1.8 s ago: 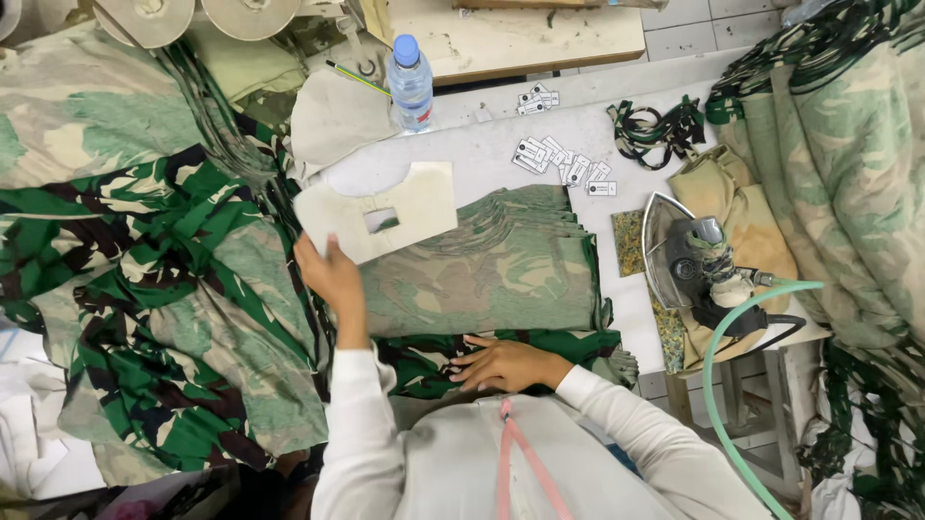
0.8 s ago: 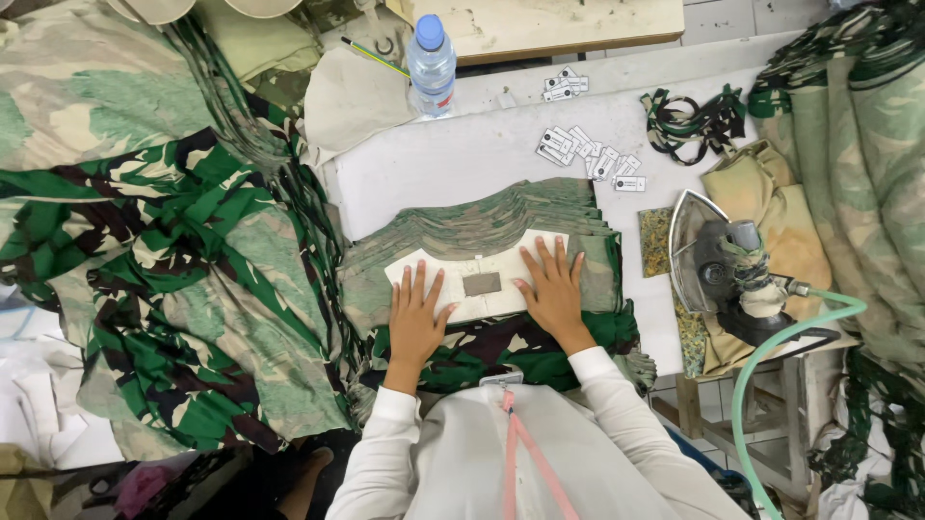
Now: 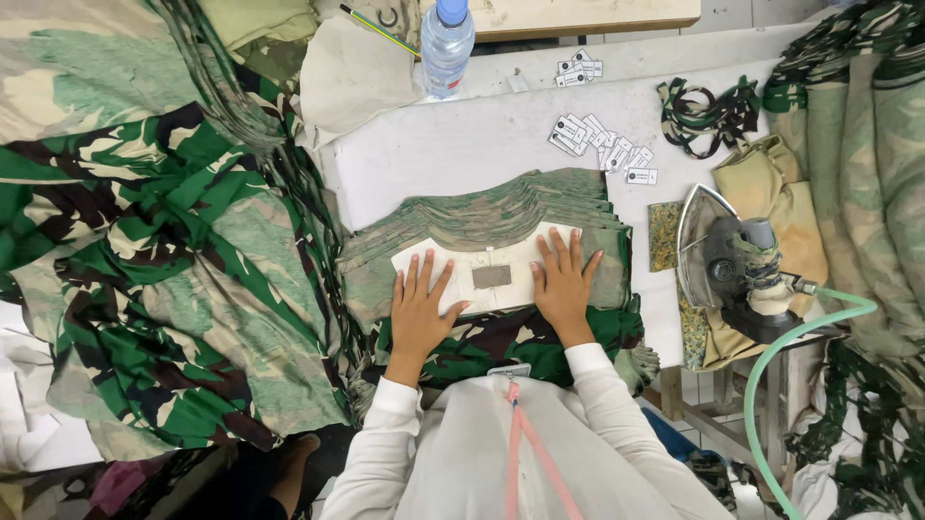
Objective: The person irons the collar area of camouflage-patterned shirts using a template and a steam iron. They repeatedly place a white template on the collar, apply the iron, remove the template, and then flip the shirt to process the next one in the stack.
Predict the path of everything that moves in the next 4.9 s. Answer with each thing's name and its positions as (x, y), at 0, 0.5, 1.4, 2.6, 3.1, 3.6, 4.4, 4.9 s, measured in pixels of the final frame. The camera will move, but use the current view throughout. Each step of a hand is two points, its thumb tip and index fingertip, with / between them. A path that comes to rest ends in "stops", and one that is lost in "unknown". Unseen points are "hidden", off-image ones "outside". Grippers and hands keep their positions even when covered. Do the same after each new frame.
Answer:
white collar template with window: (490, 274) (497, 268) (490, 296) (490, 296) (490, 296) (490, 296) (490, 296) (473, 286)
steam iron with green hose: (734, 263) (734, 263) (734, 263) (734, 263) (734, 263) (728, 258) (509, 279) (518, 268)
small white printed label: (642, 176) (642, 176) hidden (509, 260) (493, 288) (499, 291) (497, 306) (495, 316)
left hand: (470, 304)/(452, 261) (470, 300)/(450, 259) (467, 303)/(461, 263) (468, 302)/(463, 262) (469, 304)/(482, 277) (465, 302)/(482, 274) (448, 291)/(427, 269) (412, 293)/(381, 272)
right hand: (531, 262)/(538, 238) (521, 267)/(537, 237) (633, 181)/(649, 162) (514, 249)/(510, 245) (496, 271)/(505, 257) (736, 241)/(755, 233) (476, 291)/(496, 267) (487, 262)/(512, 241)

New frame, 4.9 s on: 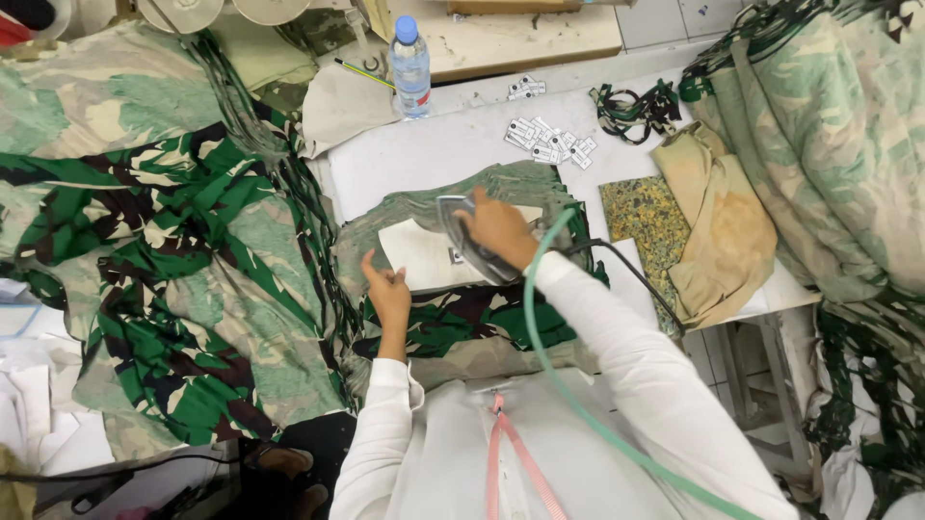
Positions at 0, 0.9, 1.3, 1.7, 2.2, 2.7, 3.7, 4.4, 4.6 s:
white collar template with window: (449, 253) (386, 181) (386, 181) (386, 181) (386, 181) (384, 175) (462, 261) stops
steam iron with green hose: (488, 238) (681, 232) stops
camouflage shirt panel: (477, 318) (485, 314) (490, 313) (468, 250) stops
left hand: (400, 272)/(372, 253) (436, 344)/(433, 324) (421, 303)/(430, 293) (372, 237)/(376, 224) (323, 252)/(305, 245) (334, 200)/(322, 189) (427, 277)/(421, 251) stops
right hand: (454, 219)/(475, 204) (541, 322)/(542, 320) (577, 303)/(569, 303) (534, 196)/(525, 196) (575, 209)/(574, 205) (514, 215)/(514, 214) (496, 246)/(502, 226) stops

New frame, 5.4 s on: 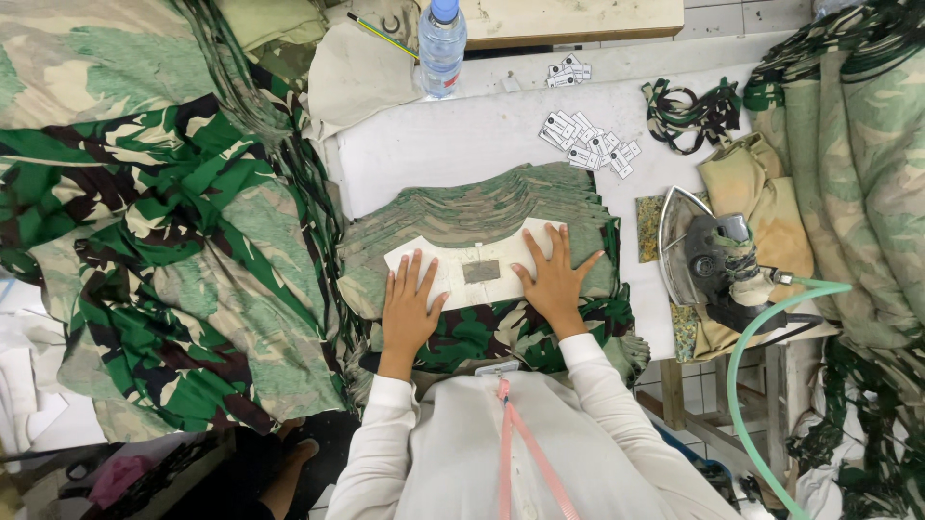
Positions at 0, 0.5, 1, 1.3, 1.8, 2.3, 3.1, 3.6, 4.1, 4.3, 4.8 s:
steam iron with green hose: (718, 261) (718, 261) (718, 261) (718, 261) (718, 261) (718, 261) (718, 261) (716, 265) (635, 256) (537, 268) (493, 270)
small white printed label: (620, 165) (620, 165) (620, 165) (620, 165) (631, 151) (517, 226) (480, 270) stops
left hand: (449, 295)/(437, 260) (447, 294)/(438, 260) (448, 294)/(446, 263) (448, 294)/(445, 263) (447, 292)/(444, 262) (446, 293)/(443, 264) (441, 296)/(468, 273) (436, 299)/(468, 274) (436, 300)/(469, 277) (436, 300)/(469, 277) (441, 292)/(432, 264)
right hand: (515, 262)/(524, 233) (516, 263)/(524, 233) (515, 262)/(525, 233) (610, 178)/(626, 166) (628, 162)/(645, 151) (530, 228)/(531, 222) (490, 267)/(501, 259) (651, 226)/(703, 202) (645, 251)/(671, 216) (539, 276)/(540, 249) (462, 265)/(479, 250)

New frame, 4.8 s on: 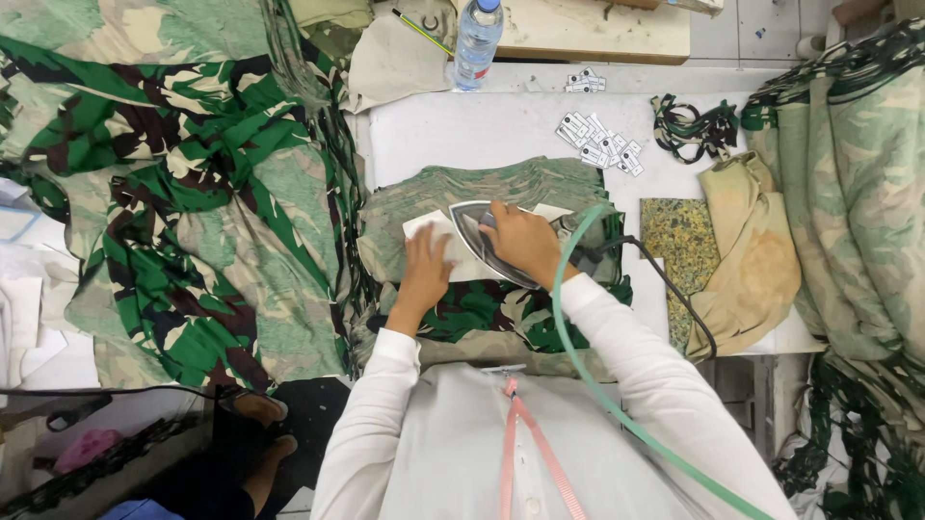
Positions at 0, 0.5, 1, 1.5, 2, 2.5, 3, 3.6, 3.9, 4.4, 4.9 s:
white collar template with window: (470, 251) (466, 234) (413, 172) stops
steam iron with green hose: (507, 243) (563, 248) (616, 257) (718, 273) stops
camouflage shirt panel: (497, 313) (497, 313) (497, 313) (497, 313) (514, 314) (503, 319) (507, 320) (514, 314) (517, 309) (511, 272) (517, 225)
left hand: (455, 262)/(450, 234) (407, 242)/(376, 214) (373, 223)/(331, 212) (455, 330)/(452, 302) (454, 320)/(444, 311) (551, 354)/(554, 323) (568, 346)/(580, 352) (554, 309)/(555, 311) (562, 333)/(560, 349) (424, 264)/(412, 257) (453, 197)/(461, 182)
right hand: (481, 230)/(498, 219) (562, 232)/(583, 222) (603, 240)/(626, 234) (608, 289)/(630, 255) (624, 301)/(614, 296) (584, 337)/(591, 326) (580, 341)/(583, 346) (599, 297)/(598, 299) (616, 288)/(607, 294) (617, 276)/(606, 259) (575, 211)/(580, 188)

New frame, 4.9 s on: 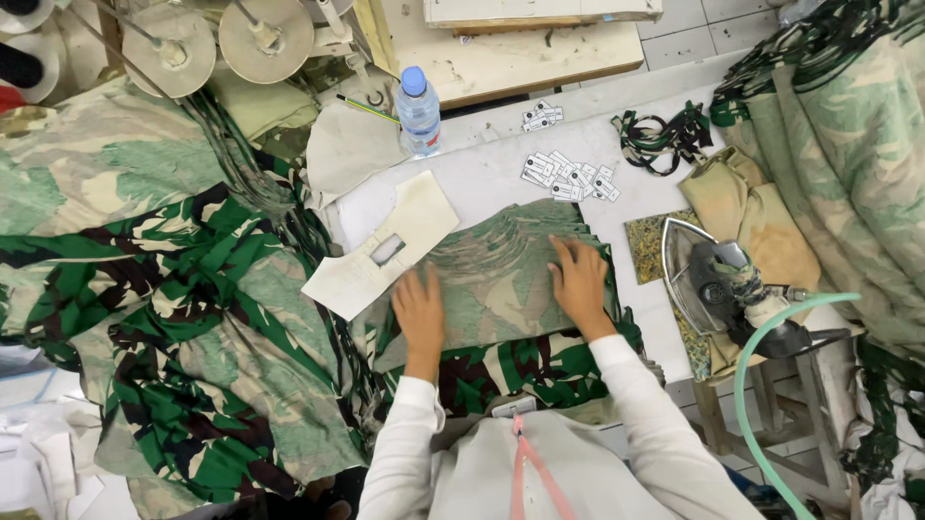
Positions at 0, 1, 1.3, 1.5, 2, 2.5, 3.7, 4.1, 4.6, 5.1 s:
white collar template with window: (386, 248) (383, 249) (435, 269) (491, 283) (485, 304) stops
small white printed label: (606, 188) (606, 188) (606, 188) (606, 188) (606, 188) (606, 188) (606, 188) (606, 188) (602, 186) (484, 307)
left hand: (425, 283)/(430, 266) (328, 292)/(298, 297) (393, 289)/(392, 281) (418, 296)/(412, 288) (433, 315)/(432, 288) (459, 331)/(444, 295) (461, 331)/(445, 295) (462, 332)/(452, 298) (462, 331)/(454, 299) (462, 336)/(472, 307)
right hand: (553, 263)/(553, 240) (483, 366)/(464, 339) (497, 389)/(479, 389) (498, 387)/(480, 386) (516, 306)/(518, 275) (516, 297)/(528, 270) (517, 297)/(528, 268) (517, 297)/(526, 269) (604, 194)/(617, 192) (495, 302)/(496, 298)

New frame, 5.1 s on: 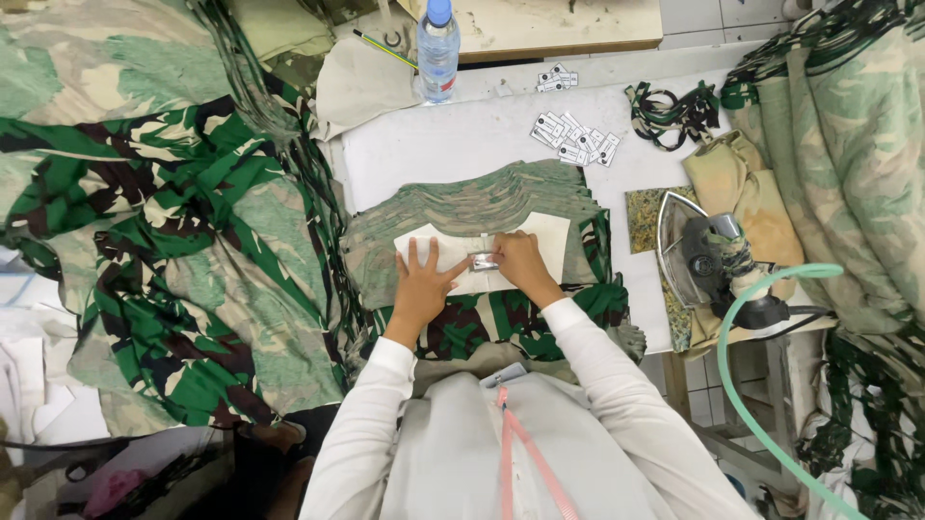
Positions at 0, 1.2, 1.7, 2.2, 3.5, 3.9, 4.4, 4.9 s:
white collar template with window: (483, 259) (483, 259) (483, 259) (476, 259) (411, 174) stops
steam iron with green hose: (714, 263) (536, 252) (503, 259) (536, 256) (708, 244) stops
camouflage shirt panel: (488, 321) (488, 321) (488, 321) (488, 321) (501, 317) (489, 256) (479, 247) (464, 246)
left hand: (458, 285)/(471, 257) (458, 288)/(473, 266) (458, 284)/(447, 252) (416, 266)/(385, 243) (470, 307)/(471, 300) (392, 249)/(390, 241) (434, 267)/(424, 238) (338, 196)/(297, 194)
right hand: (493, 258)/(495, 255) (533, 252)/(535, 227) (478, 256)/(492, 236) (516, 237)/(537, 229) (581, 299)/(577, 304) (597, 224)/(590, 226) (547, 226)/(553, 225) (479, 238)/(479, 213)

